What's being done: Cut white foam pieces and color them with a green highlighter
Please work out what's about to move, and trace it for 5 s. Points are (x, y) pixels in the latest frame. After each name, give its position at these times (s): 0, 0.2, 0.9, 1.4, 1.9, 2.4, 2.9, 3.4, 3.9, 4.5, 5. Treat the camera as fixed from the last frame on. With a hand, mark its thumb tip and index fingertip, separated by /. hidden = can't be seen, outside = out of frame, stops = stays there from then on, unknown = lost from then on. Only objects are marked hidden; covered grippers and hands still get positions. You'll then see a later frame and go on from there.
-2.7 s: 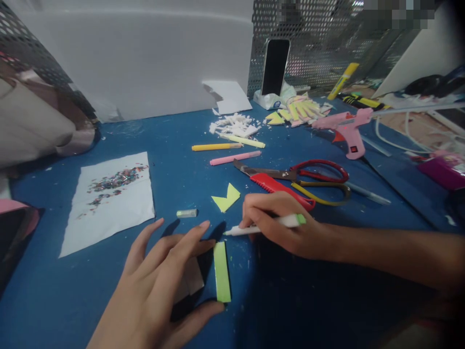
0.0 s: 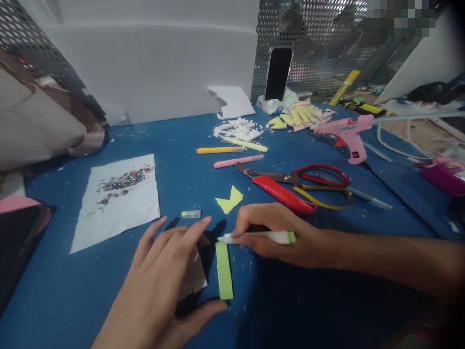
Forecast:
white highlighter with green end: (257, 238) (266, 241) (275, 223) (286, 205) (284, 210) (282, 213) stops
green-colored foam strip: (224, 270) (224, 270) (224, 271) (214, 221) (216, 226) (216, 219) (217, 219) (222, 225) stops
left hand: (219, 283)/(209, 222) (219, 284)/(209, 224) (222, 288)/(209, 222) (212, 233)/(197, 174) (211, 237)/(198, 176) (212, 229)/(204, 177) (213, 231)/(207, 177) (217, 240)/(202, 186) (181, 226)/(187, 230) unknown
right hand: (240, 244)/(244, 246) (246, 245)/(251, 252) (265, 207)/(256, 229) (275, 183)/(265, 208) (271, 189)/(264, 213) (269, 195)/(262, 217) stops

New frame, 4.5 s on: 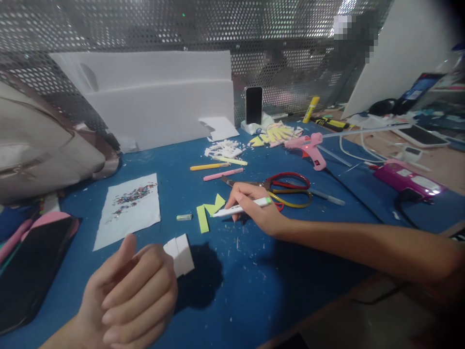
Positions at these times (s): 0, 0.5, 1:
left hand: (146, 241)/(105, 309) (116, 254)/(114, 299) (162, 272)/(162, 227)

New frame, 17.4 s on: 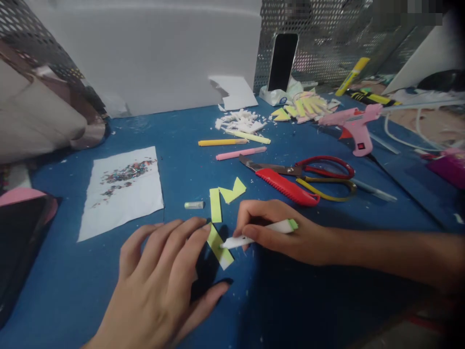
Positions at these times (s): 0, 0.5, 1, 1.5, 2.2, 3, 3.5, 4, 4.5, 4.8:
white highlighter with green end: (259, 235) (261, 239) (261, 238) (259, 234) (260, 230) (266, 246) (264, 246) (263, 247) (263, 240) (261, 241)
left hand: (216, 275)/(208, 235) (220, 263)/(203, 213) (219, 263)/(204, 212) (221, 264)/(203, 214) (223, 264)/(205, 217) (224, 270)/(204, 222) (226, 277)/(205, 225) (225, 276)/(204, 224) stops
right hand: (239, 234)/(247, 243) (240, 235)/(250, 244) (243, 235)/(251, 247) (243, 233)/(251, 245) (242, 224)/(251, 243) (244, 231)/(252, 256) (243, 236)/(254, 254) (242, 245)/(254, 259) (244, 236)/(249, 252) (243, 242)/(250, 253)

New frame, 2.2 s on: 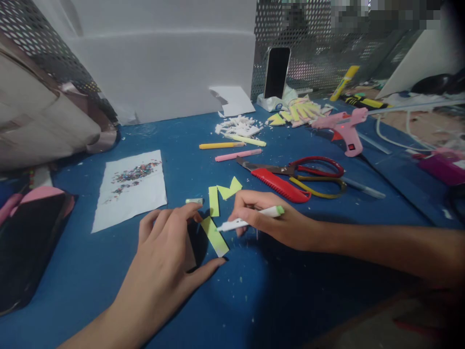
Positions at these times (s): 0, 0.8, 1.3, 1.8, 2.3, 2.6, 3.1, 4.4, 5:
white highlighter with green end: (251, 219) (255, 232) (253, 232) (252, 233) (252, 227) (251, 228) (250, 229) (253, 226) (257, 218)
rectangular foam strip: (214, 238) (215, 237) (215, 237) (213, 235) (214, 235) (214, 235) (214, 235) (214, 234) (218, 247)
left hand: (219, 254)/(203, 210) (220, 258)/(202, 214) (222, 264)/(203, 217) (221, 263)/(202, 216) (222, 261)/(203, 216) (221, 261)/(202, 216) (220, 262)/(201, 217) (221, 262)/(203, 216) (217, 261)/(207, 222)
right hand: (234, 213)/(243, 231) (235, 218)/(244, 243) (234, 222)/(245, 241) (233, 230)/(246, 245) (235, 222)/(241, 239) (234, 227)/(242, 240) (233, 230)/(240, 241) (234, 219)/(243, 240) (243, 205)/(243, 226)

